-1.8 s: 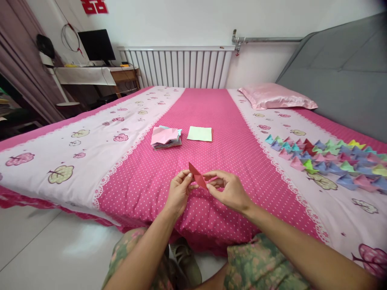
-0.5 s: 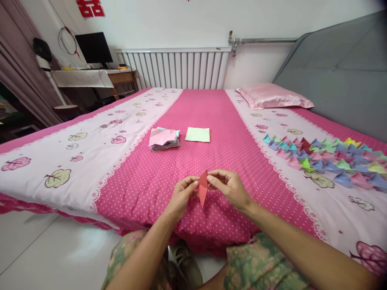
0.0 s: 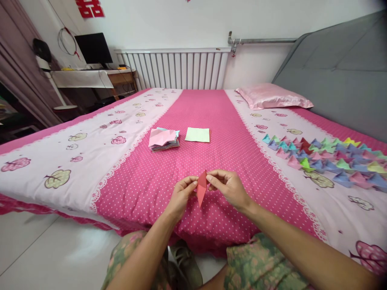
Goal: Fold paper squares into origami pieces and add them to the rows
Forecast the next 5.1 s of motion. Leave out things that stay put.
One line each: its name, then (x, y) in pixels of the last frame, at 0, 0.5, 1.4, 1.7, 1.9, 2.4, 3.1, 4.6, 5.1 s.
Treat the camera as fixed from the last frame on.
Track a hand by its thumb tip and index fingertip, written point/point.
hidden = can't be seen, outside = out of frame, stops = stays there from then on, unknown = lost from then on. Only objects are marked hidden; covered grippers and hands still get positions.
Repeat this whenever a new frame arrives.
red origami paper: (201, 187) (202, 186) (209, 187) (209, 186) (206, 184) (202, 185) (195, 186) (199, 180) (203, 188)
left hand: (199, 182)/(202, 180) (200, 182)/(202, 181) (204, 182)/(203, 181) (207, 187)/(207, 180) (210, 191)/(207, 177) (205, 186)/(208, 184) (197, 187)/(202, 178) (209, 187)/(210, 189) (203, 184)/(203, 186)
right hand: (208, 178)/(202, 176) (209, 177)/(204, 176) (206, 185)/(202, 177) (210, 184)/(204, 180) (211, 183)/(203, 179) (212, 186)/(197, 178) (202, 187)/(193, 176) (205, 182)/(207, 182) (205, 187)/(206, 184)

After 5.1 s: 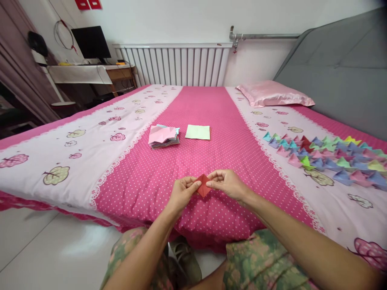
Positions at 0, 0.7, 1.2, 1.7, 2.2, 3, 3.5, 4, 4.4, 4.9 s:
red origami paper: (203, 185) (205, 194) (202, 183) (201, 183) (204, 176) (200, 178) (202, 178) (201, 181) (203, 177) (202, 174)
left hand: (203, 182)/(203, 184) (200, 178)/(202, 191) (194, 177)/(193, 191) (193, 175)/(195, 188) (202, 184)/(204, 173) (199, 187)/(200, 173) (199, 182)/(200, 174) (197, 181)/(202, 179) (201, 180)/(195, 173) (197, 180)/(194, 175)
right hand: (205, 184)/(206, 181) (203, 179)/(205, 189) (197, 191)/(199, 192) (195, 194)/(197, 192) (201, 180)/(204, 171) (209, 180)/(204, 174) (208, 179)/(206, 176) (206, 181)/(204, 183) (209, 175)/(207, 177) (209, 178)/(206, 177)

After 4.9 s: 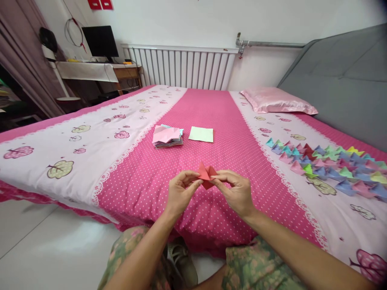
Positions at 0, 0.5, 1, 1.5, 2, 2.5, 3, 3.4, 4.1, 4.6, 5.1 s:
red origami paper: (207, 176) (208, 180) (207, 181) (207, 187) (208, 186) (207, 188) (209, 194) (207, 184) (207, 187) (205, 181) (206, 185)
left hand: (202, 181)/(198, 176) (203, 182)/(203, 183) (200, 183)/(202, 183) (203, 182)/(201, 183) (204, 181)/(203, 177) (204, 181)/(204, 180) (208, 185)/(208, 182) (203, 179)/(204, 182) (206, 182)/(206, 181) (202, 180)/(205, 179) (204, 181)/(202, 180)
right hand: (214, 180)/(210, 178) (212, 180)/(210, 182) (210, 186)/(205, 169) (210, 184)/(205, 176) (211, 182)/(208, 176) (212, 183)/(206, 180) (211, 182)/(213, 178) (207, 183)/(208, 176) (208, 184)/(211, 188) (209, 183)/(210, 181) (210, 181)/(210, 182)

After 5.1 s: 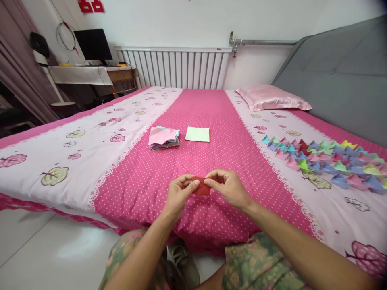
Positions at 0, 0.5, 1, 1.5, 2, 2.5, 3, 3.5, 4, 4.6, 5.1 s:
red origami paper: (201, 186) (202, 177) (201, 178) (202, 179) (201, 177) (202, 178) (201, 183) (201, 181) (199, 181) stops
left hand: (199, 182)/(198, 181) (197, 180)/(196, 180) (199, 182)/(199, 180) (201, 185)/(199, 181) (199, 181)/(196, 183) (200, 181)/(201, 174) (206, 186)/(202, 185) (199, 179)/(202, 186) (196, 178)/(197, 175) (202, 183)/(204, 183) (200, 185)/(202, 173)
right hand: (205, 181)/(205, 182) (202, 185)/(200, 179) (205, 181)/(202, 182) (207, 181)/(206, 178) (206, 180)/(205, 184) (206, 179)/(212, 178) (203, 181)/(204, 184) (204, 186)/(202, 177) (208, 190)/(201, 170) (202, 189)/(197, 180) (202, 190)/(198, 183)

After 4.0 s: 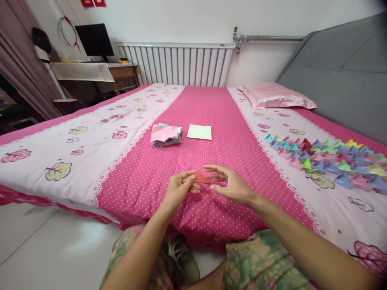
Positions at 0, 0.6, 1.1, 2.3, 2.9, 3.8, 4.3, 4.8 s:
left hand: (199, 175)/(199, 173) (205, 180)/(206, 180) (203, 182)/(204, 171) (203, 189)/(204, 171) (209, 187)/(207, 171) (203, 183)/(203, 179) stops
right hand: (210, 187)/(203, 168) (204, 187)/(199, 177) (204, 187)/(200, 180) (210, 183)/(200, 181) (204, 188)/(208, 169) (203, 186)/(210, 189) (204, 187)/(211, 190) (207, 183)/(203, 171)

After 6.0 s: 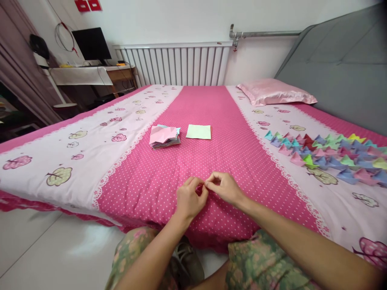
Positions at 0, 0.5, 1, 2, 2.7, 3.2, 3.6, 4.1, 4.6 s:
red origami paper: (201, 188) (201, 188) (202, 187) (203, 194) (204, 192) (204, 191) (205, 196) stops
left hand: (204, 186)/(206, 185) (203, 185)/(204, 187) (200, 186)/(203, 188) (194, 191)/(197, 192) (202, 197)/(203, 192) (203, 198)/(204, 197) (203, 197)/(204, 195) (203, 198)/(202, 194) (198, 193)/(199, 195)
right hand: (207, 183)/(206, 186) (207, 184)/(205, 186) (210, 182)/(207, 186) (211, 196)/(204, 200) (210, 197)/(213, 206) (211, 196)/(210, 204) (210, 194)/(205, 193) (208, 196)/(205, 196) (212, 191)/(211, 196)

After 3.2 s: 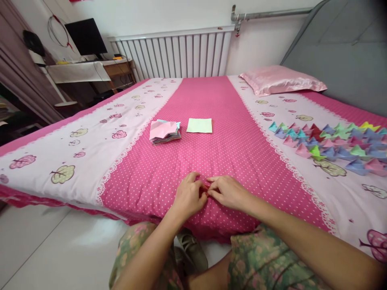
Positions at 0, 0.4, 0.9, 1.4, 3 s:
red origami paper: (205, 186) (206, 190) (205, 189) (206, 191) (278, 149)
right hand: (212, 191)/(212, 199) (212, 189)/(206, 188) (209, 191)/(206, 191) (213, 186)/(212, 190) (289, 157)/(280, 156)

